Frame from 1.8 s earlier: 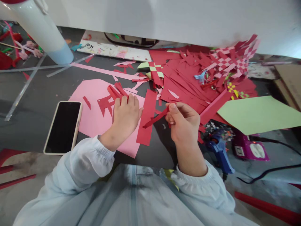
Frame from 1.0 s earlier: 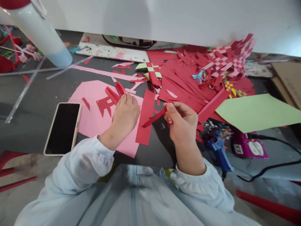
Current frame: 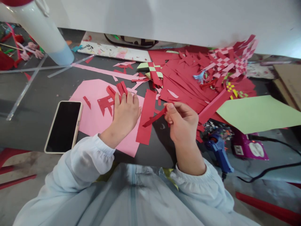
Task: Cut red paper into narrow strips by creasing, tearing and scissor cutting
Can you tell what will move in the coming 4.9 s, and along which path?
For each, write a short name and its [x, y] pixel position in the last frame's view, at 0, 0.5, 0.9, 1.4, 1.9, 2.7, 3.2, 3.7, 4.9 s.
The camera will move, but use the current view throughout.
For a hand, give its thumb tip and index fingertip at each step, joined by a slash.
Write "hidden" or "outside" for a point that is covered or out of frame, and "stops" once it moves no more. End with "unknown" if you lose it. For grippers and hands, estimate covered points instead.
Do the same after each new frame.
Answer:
narrow red paper strip: [155, 118] [155, 118] [155, 118] [160, 114] [164, 111] [107, 80] [116, 93] stops
small bunch of red paper strips: [120, 90] [121, 91] [121, 90] [125, 93] stops
left hand: [139, 107]/[135, 95] [140, 107]/[136, 95] [138, 105]/[134, 98] [161, 120]/[153, 127] [160, 121]/[150, 128] [118, 89]/[116, 100] [140, 105]/[132, 112] [148, 140]/[145, 134] [148, 139]/[146, 133]
right hand: [168, 104]/[166, 107] [167, 104]/[165, 107] [167, 103]/[165, 106] [167, 104]/[166, 106] [180, 98]/[176, 101] [181, 97]/[177, 97] [182, 95]/[174, 97] [173, 96]/[164, 95] [175, 157]/[169, 155]

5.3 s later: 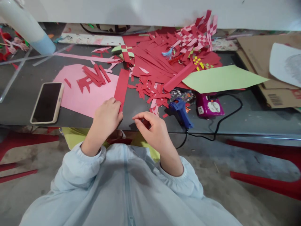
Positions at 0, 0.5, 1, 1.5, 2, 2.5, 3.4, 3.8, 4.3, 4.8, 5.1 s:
wide red paper strip: [120, 91] [120, 92] [119, 91] [116, 116] [122, 119] stops
left hand: [120, 112]/[120, 109] [120, 114]/[119, 112] [113, 110]/[114, 110] [92, 133]/[98, 131] [93, 134]/[95, 129] [96, 132]/[98, 125] [97, 131]/[100, 127] [97, 130]/[99, 127] [97, 130]/[99, 127] [96, 131]/[98, 127] [97, 134]/[98, 137]
right hand: [137, 121]/[132, 121] [138, 122]/[133, 122] [136, 118]/[132, 118] [126, 112]/[121, 113] [128, 131]/[126, 125] [129, 142]/[125, 140] [114, 129]/[112, 126] [111, 127]/[110, 125] stops

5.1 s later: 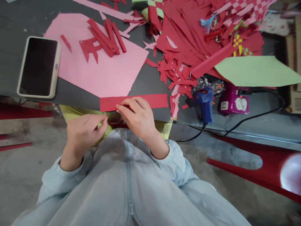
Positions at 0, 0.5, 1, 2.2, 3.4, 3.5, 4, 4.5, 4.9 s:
left hand: [104, 118]/[104, 121] [107, 125]/[112, 119] [116, 127]/[116, 111] [119, 124]/[116, 107] [114, 124]/[119, 108] [115, 123]/[119, 107] [108, 125]/[112, 108] [107, 124]/[113, 108] [111, 123]/[114, 106]
right hand: [120, 109]/[117, 108] [119, 108]/[118, 110] [119, 105]/[118, 109] [119, 103]/[123, 108] [119, 103]/[123, 108] [119, 104]/[123, 108] [120, 103]/[123, 108] [120, 103]/[125, 109] [130, 104]/[135, 109]

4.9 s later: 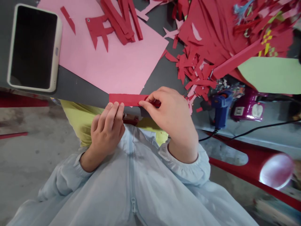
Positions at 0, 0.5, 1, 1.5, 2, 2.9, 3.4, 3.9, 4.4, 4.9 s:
left hand: [119, 121]/[124, 103] [125, 120]/[130, 104] [138, 124]/[137, 106] [132, 129]/[137, 117] [125, 122]/[125, 103] [126, 119]/[123, 99] [125, 118]/[121, 98] [124, 119]/[126, 102] [132, 122]/[139, 104] [124, 119]/[121, 100]

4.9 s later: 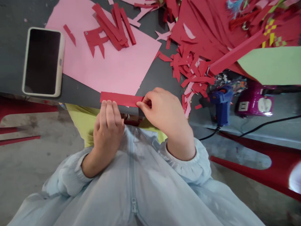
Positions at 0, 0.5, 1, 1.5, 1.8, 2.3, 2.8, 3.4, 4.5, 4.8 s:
left hand: [123, 120]/[117, 101] [134, 120]/[135, 105] [133, 123]/[141, 104] [133, 121]/[141, 103] [133, 121]/[140, 104] [130, 121]/[135, 104] [127, 120]/[132, 104] [130, 121]/[141, 107] [136, 121]/[142, 104] [136, 121]/[145, 107]
right hand: [140, 103]/[144, 107] [140, 102]/[143, 105] [152, 104]/[155, 109] [154, 103]/[156, 108] [154, 103]/[157, 108] [143, 103]/[148, 107] [145, 102]/[149, 106] [145, 101]/[148, 104] [157, 102]/[157, 107] [157, 101]/[157, 108]

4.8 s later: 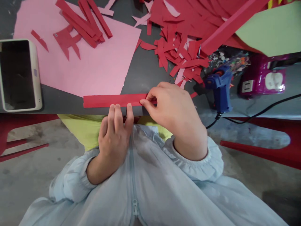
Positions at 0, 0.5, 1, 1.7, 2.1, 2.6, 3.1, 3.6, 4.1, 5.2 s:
left hand: [127, 122]/[133, 106] [128, 121]/[140, 106] [130, 120]/[132, 104] [134, 122]/[136, 103] [134, 120]/[142, 105] [138, 121]/[147, 104] [140, 120]/[146, 104] [140, 118]/[151, 104] [141, 118]/[153, 102] [139, 118]/[162, 103]
right hand: [145, 98]/[147, 105] [143, 98]/[146, 103] [143, 99]/[146, 104] [152, 99]/[156, 105] [152, 98]/[156, 104] [158, 99]/[160, 105] [159, 97]/[160, 103] [161, 98]/[162, 103] [165, 114]/[155, 105] [169, 109]/[161, 103]

